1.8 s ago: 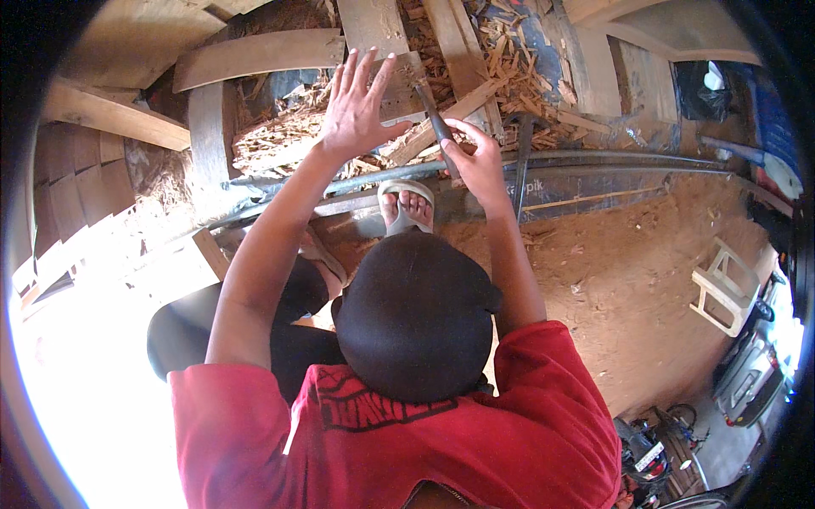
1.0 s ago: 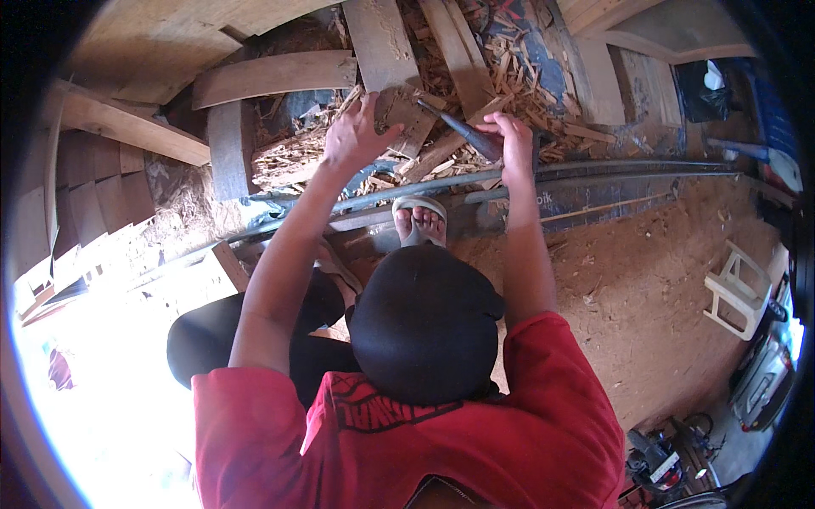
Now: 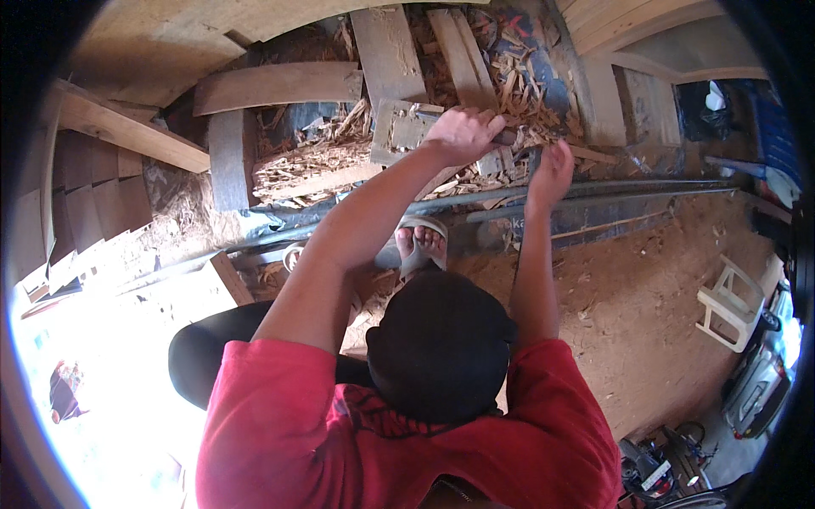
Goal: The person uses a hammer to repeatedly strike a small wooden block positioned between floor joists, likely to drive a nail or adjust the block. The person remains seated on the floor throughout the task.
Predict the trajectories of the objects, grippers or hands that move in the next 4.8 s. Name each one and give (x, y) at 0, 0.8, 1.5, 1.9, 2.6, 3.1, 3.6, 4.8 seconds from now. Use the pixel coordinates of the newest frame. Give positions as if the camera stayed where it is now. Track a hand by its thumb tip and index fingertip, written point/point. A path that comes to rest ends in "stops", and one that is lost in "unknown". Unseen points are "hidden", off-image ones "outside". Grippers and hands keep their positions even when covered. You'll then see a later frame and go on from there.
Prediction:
wooden-handled chisel: (469, 126) (469, 116) (471, 116) (470, 117) (466, 116) (463, 121) (460, 114) (455, 156)
steel claw hammer: (534, 165) (564, 211) (577, 221) (555, 210) (571, 212) (565, 219) (573, 223) (527, 222)
left hand: (498, 144)/(493, 123) (498, 132)/(486, 112) (495, 128)/(487, 110) (492, 132)/(481, 114) (489, 126)/(484, 112) (487, 130)/(481, 117) (482, 124)/(481, 108) (395, 145)/(387, 117)
right hand: (546, 149)/(556, 142) (536, 225)/(541, 223) (544, 225)/(550, 224) (534, 228)/(541, 228) (537, 225)/(546, 221) (532, 232)/(538, 229) (528, 229)/(534, 231) (452, 178)/(470, 158)

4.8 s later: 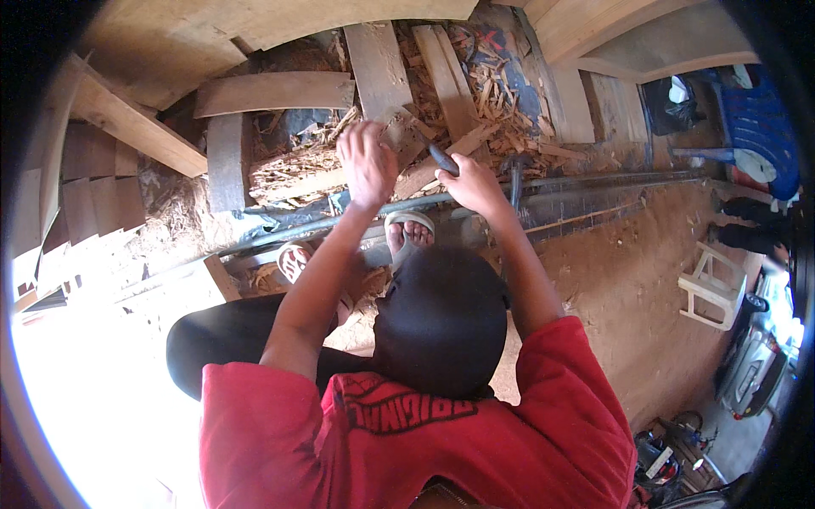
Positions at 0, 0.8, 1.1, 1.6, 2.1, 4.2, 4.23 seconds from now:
wooden-handled chisel: (439, 157) (465, 158) (486, 170) (467, 175) hidden hidden hidden
left hand: (386, 146)/(380, 120) (393, 122)/(390, 117) (411, 149)/(414, 125) (413, 166)/(418, 132) (416, 168)/(419, 133) (407, 172)/(392, 116) (408, 173)/(393, 116)
right hand: (438, 175)/(453, 159) (461, 179)/(471, 168) (483, 187)/(496, 171) (453, 181)/(461, 161) (417, 159)/(427, 135) (416, 149)/(428, 147) (415, 148)/(426, 147)

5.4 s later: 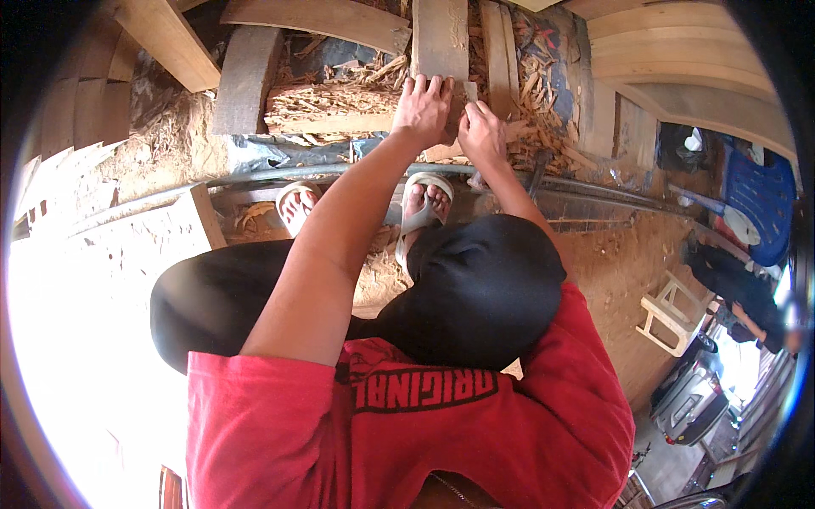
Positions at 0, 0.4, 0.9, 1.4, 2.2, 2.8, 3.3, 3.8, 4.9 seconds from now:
wooden-handled chisel: (481, 171) (481, 171) (494, 148) (537, 149) (501, 103) (495, 172) (494, 167) (495, 167) (502, 134)
steel claw hammer: (535, 181) (536, 188) (527, 188) (529, 188) (527, 188) (530, 186) (530, 187) (534, 197) (503, 162)
small notched wooden block: (451, 109) (447, 111) (425, 110) stops
left hand: (446, 135)/(448, 78) (451, 134)/(455, 94) (462, 186)/(479, 173) (518, 165)/(519, 148) (493, 97)/(484, 97) (486, 206)/(495, 189) (494, 199)/(496, 187) (495, 198)/(497, 183) (519, 136)/(515, 124)
right hand: (464, 112)/(467, 112) (527, 182)/(536, 176) (507, 196)/(526, 190) (508, 197)/(529, 191) (508, 202)/(528, 193) (510, 201)/(531, 192) (511, 200)/(533, 192) (519, 205)/(530, 201) (482, 160)/(481, 167)

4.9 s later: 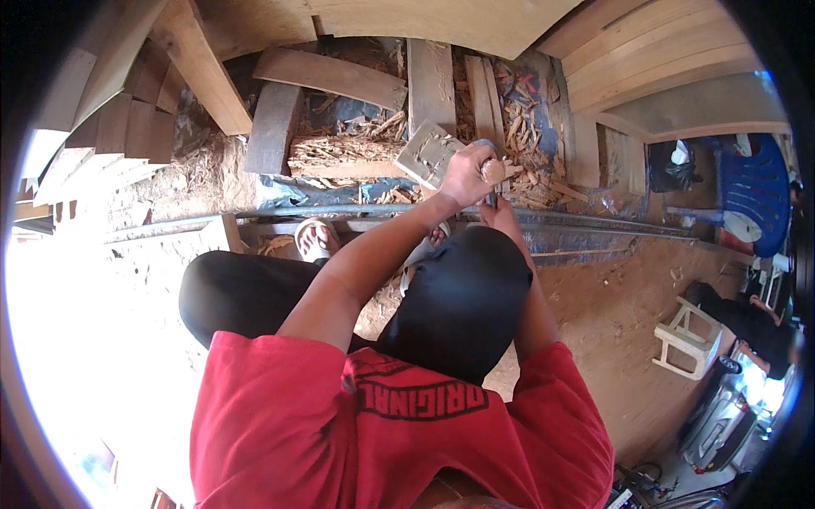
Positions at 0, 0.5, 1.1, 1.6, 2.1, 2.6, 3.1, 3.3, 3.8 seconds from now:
wooden-handled chisel: (476, 167) (468, 166) (475, 142) (472, 131) (473, 149) (473, 151) (466, 129) (472, 131) (469, 139)
steel claw hammer: (492, 199) (509, 188) (546, 238) (569, 207) (484, 208) (476, 242) (538, 235) (575, 211) (590, 198)
left hand: (497, 170)/(493, 160) (492, 168)/(490, 153) (508, 150)/(497, 139) (500, 133)/(488, 123) (500, 158)/(493, 143) (499, 160)/(496, 145) (490, 129)/(481, 114) (490, 135)/(485, 120) (490, 144)/(487, 128)
right hand: (475, 200)/(476, 207) (498, 202)/(499, 197) (533, 256)/(536, 245) (549, 220)/(554, 204) (482, 228)/(490, 212) (470, 260)/(477, 241) (519, 249)/(525, 240) (552, 221)/(559, 218) (560, 201)/(564, 199)

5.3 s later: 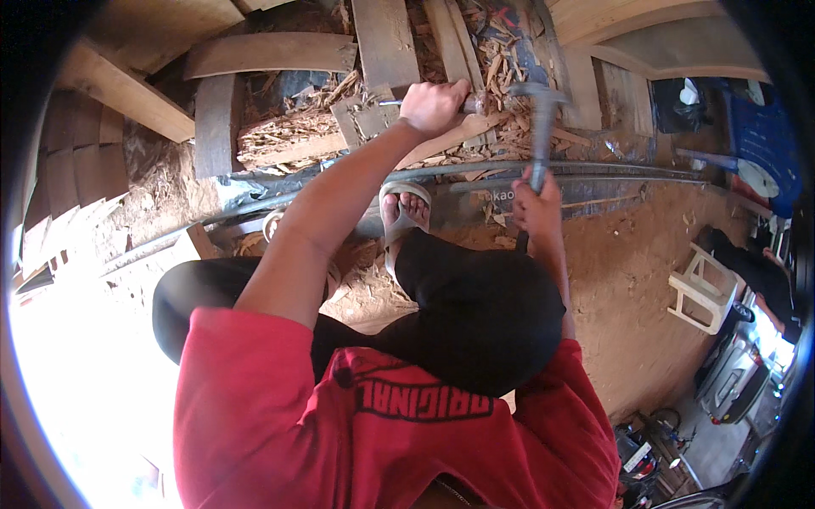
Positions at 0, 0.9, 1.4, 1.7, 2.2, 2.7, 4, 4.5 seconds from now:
wooden-handled chisel: (436, 104) (433, 97) (432, 99) (430, 102) (422, 134) (426, 148) (429, 145) (463, 149)
steel claw hammer: (539, 165) (573, 173) (580, 172) (548, 162) (504, 173) stops
small notched wooden block: (364, 123) (364, 123) (364, 123) (364, 123) (364, 123) (365, 116) (373, 102) (392, 103)
left hand: (463, 110)/(455, 91) (468, 107)/(453, 86) (459, 109)/(454, 86) (456, 113)/(455, 94) (430, 143)/(439, 128) (408, 152)/(421, 117) (388, 139)/(373, 75) (380, 139)/(379, 71)
right hand: (518, 183)/(527, 179) (541, 180)/(548, 176) (544, 170)/(551, 168) (524, 178)/(529, 176) (494, 190)/(513, 175) (418, 169)/(436, 134) (431, 167)/(441, 150) (450, 153)/(458, 131)

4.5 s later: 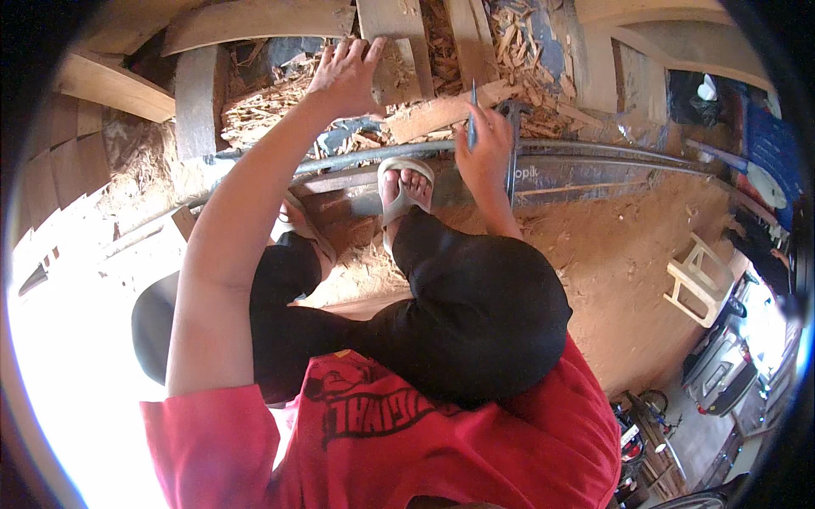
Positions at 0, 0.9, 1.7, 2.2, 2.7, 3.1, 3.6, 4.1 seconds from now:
steel claw hammer: (512, 159) (512, 159) (512, 159) (512, 159) (512, 159) (512, 159) (509, 153) (468, 77)
left hand: (379, 110)/(379, 36) (381, 111)/(374, 39) (384, 113)/(372, 39) (384, 107)/(373, 36) (387, 105)/(376, 38) (380, 111)/(380, 37) (392, 109)/(359, 41) (394, 105)/(357, 42)
right hand: (457, 128)/(467, 105) (412, 79)/(405, 57) (427, 82)/(429, 60) (384, 93)/(399, 85) (396, 88)/(394, 81) (487, 93)/(492, 86) (499, 161)/(512, 158) (477, 108)/(487, 72)

